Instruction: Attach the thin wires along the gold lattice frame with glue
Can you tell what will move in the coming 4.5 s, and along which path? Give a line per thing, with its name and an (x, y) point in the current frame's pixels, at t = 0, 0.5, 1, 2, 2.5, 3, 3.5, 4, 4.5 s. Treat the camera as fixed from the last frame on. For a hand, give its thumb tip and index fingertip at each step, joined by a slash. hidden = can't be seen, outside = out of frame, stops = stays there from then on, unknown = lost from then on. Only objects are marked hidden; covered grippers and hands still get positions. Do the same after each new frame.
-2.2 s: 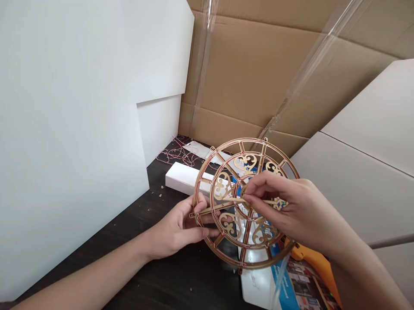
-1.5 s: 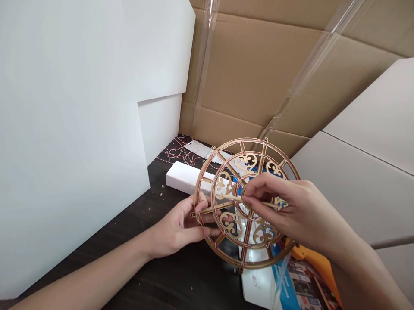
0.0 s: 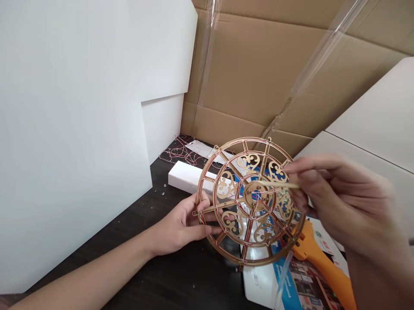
round gold lattice frame: (252, 197) (251, 196) (251, 195) (252, 195) (238, 187) (227, 185) (233, 187) (224, 179) (217, 177)
thin wooden stick: (285, 185) (276, 161) (238, 182) (311, 152) (216, 205) (217, 199) (258, 179) hidden hidden
left hand: (218, 228)/(198, 216) (217, 229)/(198, 215) (219, 230)/(198, 217) (216, 230)/(198, 215) (213, 224)/(195, 209) (212, 222)/(194, 206) (211, 221)/(193, 207) (208, 212)/(190, 200) (207, 208)/(187, 196)
right hand: (290, 175)/(281, 175) (278, 173)/(265, 190) (234, 196)/(230, 195) (286, 163)/(280, 154) (218, 222)/(222, 227) (226, 208)/(223, 216) (255, 193)/(253, 193) (236, 218)/(244, 215) (248, 207)/(242, 215)

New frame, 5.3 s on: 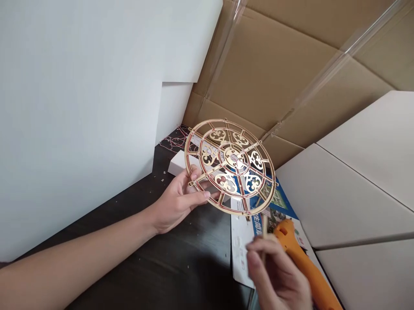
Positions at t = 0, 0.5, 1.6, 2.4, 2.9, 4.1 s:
round gold lattice frame: (232, 162) (224, 148) (240, 160) (275, 186) (269, 188) (260, 188)
thin wooden stick: (265, 237) (224, 249) (296, 246) hidden hidden hidden
left hand: (213, 192)/(193, 183) (208, 189)/(187, 181) (213, 200)/(205, 174) (207, 184)/(215, 176) (209, 184)/(215, 182) (206, 186)/(209, 188)
right hand: (254, 241)/(251, 244) (226, 248)/(223, 228) (303, 232)/(283, 220) (279, 225)/(262, 215) (271, 231)/(255, 216) (267, 230)/(253, 215)

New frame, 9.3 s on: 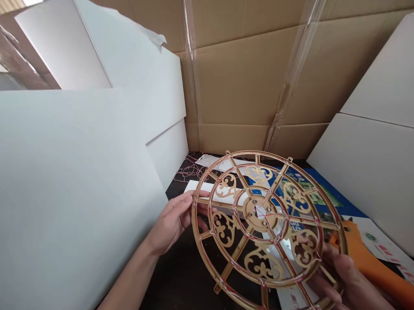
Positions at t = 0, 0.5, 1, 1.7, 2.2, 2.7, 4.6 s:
round gold lattice frame: (263, 220) (255, 211) (246, 222) (243, 225) (241, 225) (245, 226) (252, 222)
thin wooden stick: hidden hidden (304, 188) (250, 202) (208, 212) (222, 241) (262, 220)
left hand: (197, 195)/(210, 197) (196, 202)/(202, 206) (199, 206)/(203, 208) (198, 207)/(204, 209) (197, 209)/(201, 212) (197, 209)/(200, 213) (198, 213)/(198, 213)

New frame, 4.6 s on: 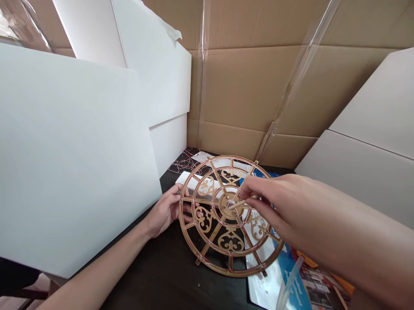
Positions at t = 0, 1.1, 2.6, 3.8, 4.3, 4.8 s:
thin wooden stick: (239, 204) (212, 196) (214, 219) (224, 211) (235, 212) (257, 208)
right hand: (250, 196)/(250, 202) (226, 191)/(229, 205) (214, 202)/(225, 215) (228, 197)/(236, 212) (238, 197)/(246, 211) (262, 199)/(279, 217)

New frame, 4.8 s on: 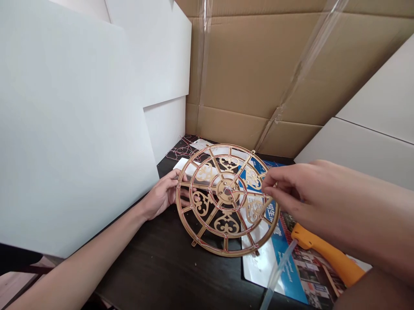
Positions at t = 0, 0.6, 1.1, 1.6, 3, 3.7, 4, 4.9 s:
thin wooden stick: (257, 194) hidden hidden (246, 223) hidden hidden hidden (239, 227)
right hand: (264, 185)/(280, 203) (265, 202)/(261, 211) (262, 203)/(253, 212) (268, 212)/(266, 225) (242, 202)/(242, 215) (238, 208)/(243, 220) (221, 220)/(229, 232) (258, 215)/(251, 225)

